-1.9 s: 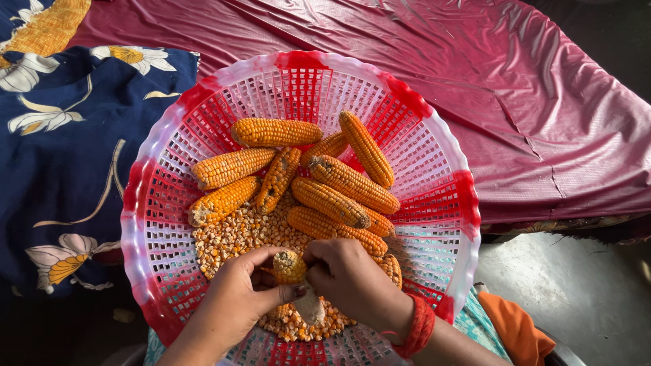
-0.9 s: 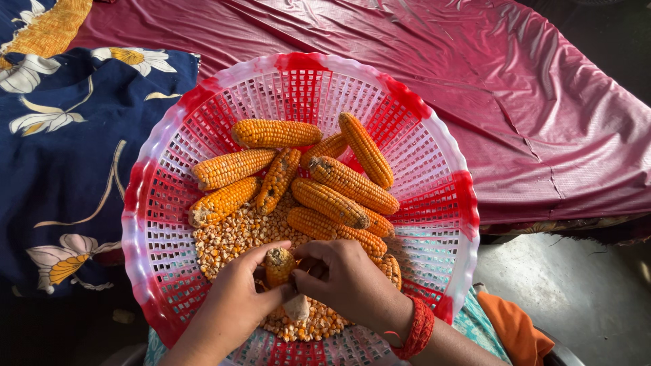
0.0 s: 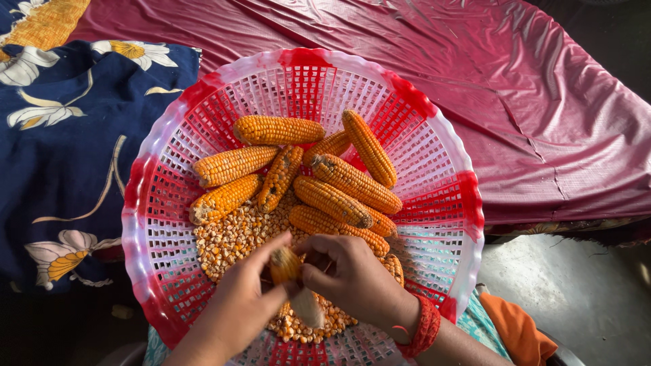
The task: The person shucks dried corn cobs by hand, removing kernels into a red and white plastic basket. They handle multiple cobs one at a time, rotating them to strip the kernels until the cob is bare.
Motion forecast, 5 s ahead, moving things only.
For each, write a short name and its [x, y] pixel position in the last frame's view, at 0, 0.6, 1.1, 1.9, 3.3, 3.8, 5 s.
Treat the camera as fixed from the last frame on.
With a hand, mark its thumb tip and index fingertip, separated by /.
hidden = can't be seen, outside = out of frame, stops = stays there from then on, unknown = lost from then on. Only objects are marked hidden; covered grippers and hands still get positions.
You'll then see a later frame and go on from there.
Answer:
partly shelled corn cob: [296, 288] [296, 274] [292, 285] [300, 284] [290, 270] [302, 296] [300, 298]
left hand: [298, 279]/[292, 233] [280, 277]/[285, 258] [294, 295]/[280, 268] [291, 287]/[294, 266] [289, 269]/[276, 250] [302, 298]/[298, 247] [306, 296]/[305, 243]
right hand: [301, 273]/[297, 254] [290, 298]/[293, 275] [293, 315]/[291, 283] [295, 308]/[313, 290] [287, 277]/[286, 255] [309, 274]/[313, 274] [315, 267]/[303, 275]

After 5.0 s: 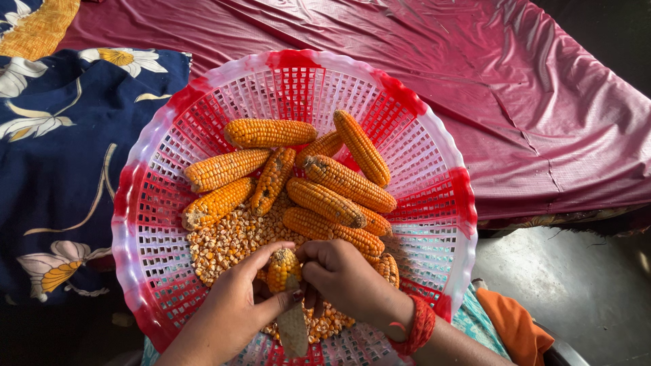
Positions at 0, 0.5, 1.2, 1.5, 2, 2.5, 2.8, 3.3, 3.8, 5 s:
left hand: [295, 298]/[293, 245] [298, 304]/[296, 246] [296, 303]/[297, 247] [298, 305]/[297, 249] [299, 301]/[293, 250] [291, 305]/[293, 249] [293, 305]/[292, 247] [293, 304]/[293, 253] [299, 304]/[295, 252] [282, 293]/[285, 236]
right hand: [304, 269]/[292, 277] [296, 283]/[290, 291] [289, 279]/[295, 291] [296, 277]/[300, 295] [297, 280]/[294, 290] [303, 276]/[292, 278] [293, 288]/[293, 280] [306, 271]/[297, 267] [295, 291]/[297, 274] [288, 276]/[299, 258]

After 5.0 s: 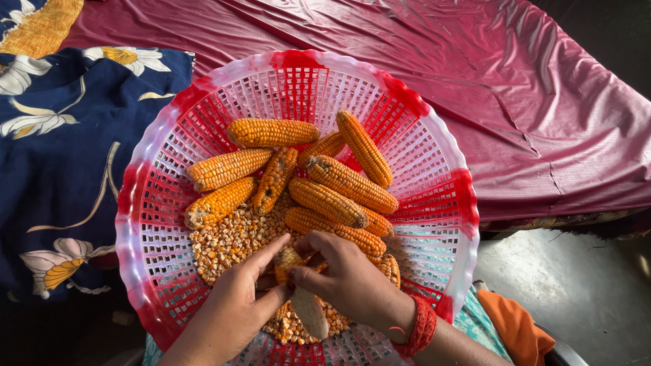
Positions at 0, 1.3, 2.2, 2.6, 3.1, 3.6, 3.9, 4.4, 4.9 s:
partly shelled corn cob: [301, 291] [297, 308] [298, 293] [296, 262] [315, 292] [311, 297] [303, 297] [297, 299] [303, 295]
left hand: [286, 291]/[290, 234] [302, 296]/[296, 254] [295, 288]/[287, 245] [283, 272]/[283, 235] [296, 306]/[291, 265] [288, 282]/[300, 290] [289, 304]/[298, 286] [290, 307]/[293, 283] [296, 308]/[297, 284]
right hand: [293, 273]/[303, 256] [300, 286]/[298, 269] [312, 262]/[296, 256] [285, 279]/[287, 267] [304, 309]/[316, 301] [325, 301]/[322, 304] [307, 295]/[322, 303] [298, 290]/[321, 304] [304, 283]/[326, 303]

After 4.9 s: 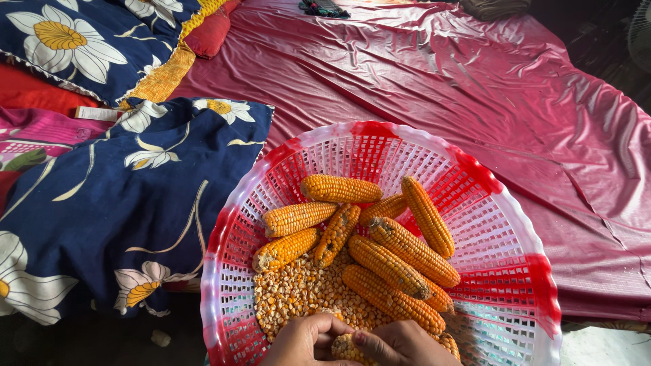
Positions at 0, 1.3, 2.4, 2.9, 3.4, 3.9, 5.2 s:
partly shelled corn cob: [360, 352] [367, 341] [364, 343] [363, 342] [365, 338] [368, 341] [354, 348]
left hand: [352, 365]/[353, 338] [356, 356]/[359, 316] [338, 319]/[354, 319] [337, 320]/[350, 315] [336, 312]/[345, 313] [345, 311]/[344, 320] [331, 301]/[337, 313]
right hand: [362, 339]/[382, 365] [362, 317]/[382, 358] [352, 323]/[366, 348] [348, 325]/[360, 338] [356, 316]/[356, 332] [366, 307]/[369, 350] [351, 315]/[349, 344]

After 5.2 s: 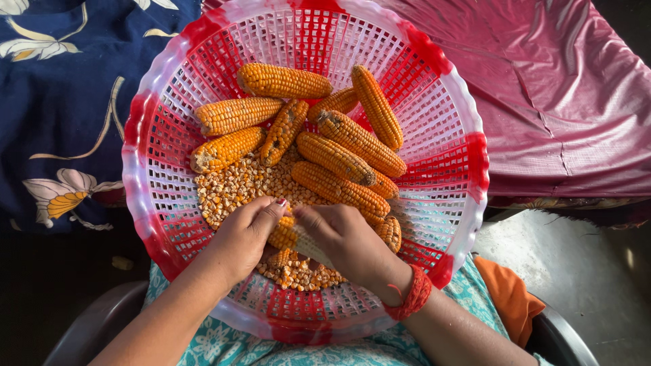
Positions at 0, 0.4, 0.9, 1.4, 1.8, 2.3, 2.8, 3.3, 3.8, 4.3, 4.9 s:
left hand: [279, 205]/[287, 218] [283, 209]/[286, 223] [280, 209]/[289, 222] [279, 208]/[289, 220] [281, 208]/[288, 226] [285, 209]/[285, 236] [285, 207]/[289, 230] [287, 210]/[287, 234] [287, 211]/[287, 228] [287, 211]/[292, 221] [284, 212]/[292, 215]
right hand: [298, 210]/[297, 239] [299, 224]/[305, 253] [275, 241]/[293, 243] [303, 222]/[291, 239] [282, 233]/[297, 240] [286, 241]/[307, 256] [301, 218]/[304, 261] [279, 231]/[294, 248] [296, 220]/[288, 238] [306, 214]/[301, 233] [289, 229]/[287, 221]

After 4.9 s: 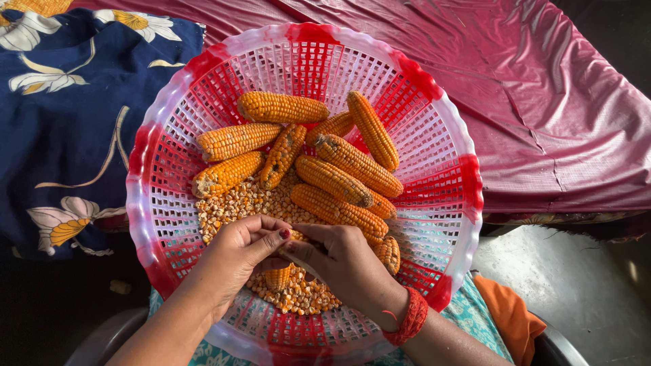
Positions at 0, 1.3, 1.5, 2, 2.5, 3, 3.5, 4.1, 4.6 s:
partly shelled corn cob: [306, 251] [313, 254] [309, 257] [310, 258] [305, 260] [297, 274] [317, 257] [308, 255] [306, 263]
left hand: [282, 231]/[291, 233] [299, 258]/[301, 238] [305, 262]/[292, 244] [293, 254]/[304, 243] [299, 251]/[293, 251] [285, 239]/[279, 252] [297, 247]/[298, 225] [297, 236]/[297, 228] [287, 239]/[284, 235]
right hand: [287, 248]/[285, 239] [312, 240]/[320, 264] [308, 243]/[317, 265] [309, 240]/[318, 263] [305, 241]/[316, 258] [292, 258]/[309, 271] [317, 230]/[316, 265] [314, 234]/[315, 267] [307, 240]/[314, 275]

